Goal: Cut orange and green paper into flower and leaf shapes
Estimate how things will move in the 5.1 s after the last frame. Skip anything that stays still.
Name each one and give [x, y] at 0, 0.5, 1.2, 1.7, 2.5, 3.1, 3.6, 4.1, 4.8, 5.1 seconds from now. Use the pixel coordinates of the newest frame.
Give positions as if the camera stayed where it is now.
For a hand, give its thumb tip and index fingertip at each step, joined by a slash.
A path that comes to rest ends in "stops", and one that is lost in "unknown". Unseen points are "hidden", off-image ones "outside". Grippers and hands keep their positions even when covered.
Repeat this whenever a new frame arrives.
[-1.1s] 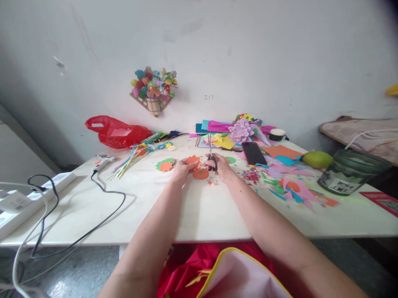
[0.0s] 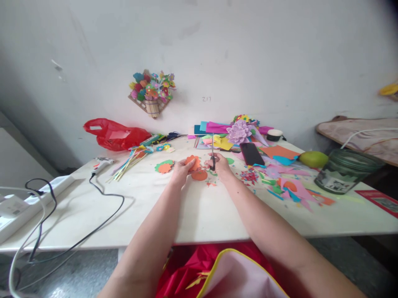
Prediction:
black-handled scissors: [213, 156] [205, 162] [202, 165] [202, 164] [202, 166] stops
left hand: [198, 158]/[195, 161] [194, 158]/[191, 159] [194, 158]/[191, 160] [194, 160]/[191, 161] [193, 163]/[190, 163] [192, 162]/[190, 162] [195, 160]/[191, 162] [195, 164]/[191, 164] [192, 165]/[190, 163] [192, 165]/[190, 163]
right hand: [205, 161]/[209, 155] [196, 165]/[203, 168] [195, 169]/[202, 173] [195, 167]/[201, 172] [196, 170]/[202, 174] [196, 172]/[203, 176] [196, 171]/[204, 175] [196, 171]/[204, 175] [197, 174]/[204, 177] [198, 175]/[204, 177]

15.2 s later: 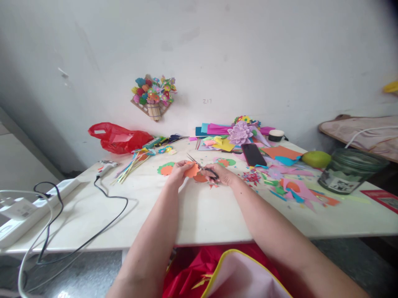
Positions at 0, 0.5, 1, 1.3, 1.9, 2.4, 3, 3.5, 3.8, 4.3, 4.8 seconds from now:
black-handled scissors: [201, 167] [203, 167] [207, 161] [209, 159] [212, 159] [213, 159] [213, 159] [211, 162] [213, 159] [213, 160] [208, 165]
orange paper flower: [192, 170] [190, 167] [193, 168] [197, 170] [198, 168] [194, 161] [168, 165] [171, 169] [170, 169] [168, 169] [166, 170]
green paper circle: hidden hidden hidden hidden hidden [185, 173] [185, 173] [185, 173] [185, 173] [185, 172] [193, 164]
left hand: [196, 163]/[191, 167] [195, 161]/[190, 165] [200, 162]/[192, 167] [203, 164]/[196, 168] [189, 152]/[192, 165] [196, 161]/[189, 165] [162, 162]/[163, 164] [167, 160]/[167, 158] [181, 168]/[180, 167] [183, 172]/[180, 173] [196, 162]/[187, 164]
right hand: [198, 173]/[204, 176] [198, 172]/[205, 175] [199, 168]/[202, 165] [201, 168]/[204, 162] [203, 166]/[206, 159] [205, 166]/[207, 159] [204, 163]/[210, 161] [203, 165]/[206, 165] [208, 165]/[210, 164] [210, 166]/[212, 164] [207, 170]/[208, 168]

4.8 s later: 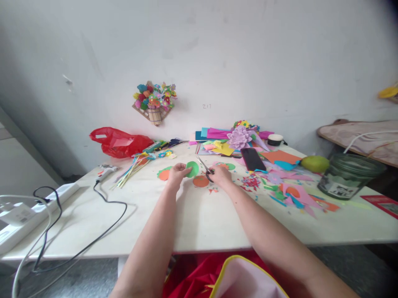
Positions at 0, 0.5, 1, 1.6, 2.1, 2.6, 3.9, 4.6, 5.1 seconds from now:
black-handled scissors: [206, 170] [202, 176] [201, 180] stops
green paper circle: [192, 169] [194, 169] [194, 168] [201, 176] [194, 170] [193, 169] [192, 170] [195, 169] [197, 168]
orange paper flower: [224, 166] [224, 166] [224, 166] [224, 166] [224, 166] hidden [222, 167] [224, 163] [210, 163]
left hand: [195, 167]/[186, 168] [195, 167]/[189, 169] [196, 166]/[192, 169] [205, 172]/[199, 176] [194, 165]/[194, 165] [191, 166]/[190, 164] [192, 165]/[188, 165] [195, 164]/[192, 166] [198, 166]/[196, 168]
right hand: [207, 175]/[207, 172] [203, 179]/[202, 177] [200, 167]/[200, 174] [202, 170]/[207, 175] [222, 170]/[218, 167] [220, 173]/[216, 171] [229, 167]/[227, 166] [231, 161]/[229, 162] [213, 160]/[216, 160]

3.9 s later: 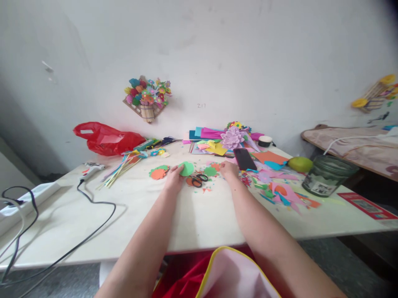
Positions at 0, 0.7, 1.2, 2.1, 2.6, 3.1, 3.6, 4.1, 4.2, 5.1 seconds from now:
green paper circle: [186, 169] [189, 168] [192, 167] [192, 167] [193, 168] [195, 169] stops
orange paper flower: [216, 166] [218, 163] [205, 162] [196, 171] stops
left hand: [185, 164]/[182, 164] [189, 163]/[186, 165] [192, 165]/[190, 167] [195, 167]/[196, 170] [198, 169]/[197, 174] stops
right hand: [222, 167]/[220, 166] [224, 161]/[222, 162] [207, 159]/[210, 160] [196, 166]/[200, 167] [196, 166]/[200, 167] [196, 166]/[199, 168] [196, 166]/[200, 167] [198, 161]/[199, 166] [197, 163]/[199, 167] [198, 166]/[201, 171]

